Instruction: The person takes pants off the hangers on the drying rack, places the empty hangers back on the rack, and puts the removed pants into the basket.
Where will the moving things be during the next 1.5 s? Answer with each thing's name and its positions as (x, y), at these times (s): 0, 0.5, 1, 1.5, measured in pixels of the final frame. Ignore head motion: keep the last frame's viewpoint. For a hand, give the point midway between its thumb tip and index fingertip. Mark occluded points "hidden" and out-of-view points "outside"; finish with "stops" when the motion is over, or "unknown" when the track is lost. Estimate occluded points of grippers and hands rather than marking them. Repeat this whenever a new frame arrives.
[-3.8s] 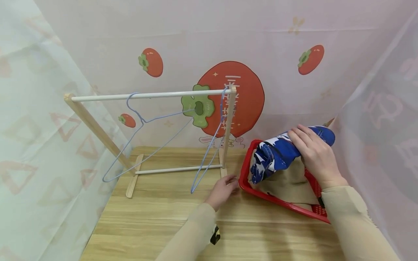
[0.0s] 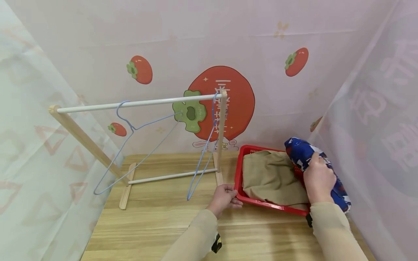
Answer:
blue patterned pants: (316, 168) (317, 174) (314, 175) (313, 176)
right hand: (314, 159) (300, 159) (293, 160) (286, 161)

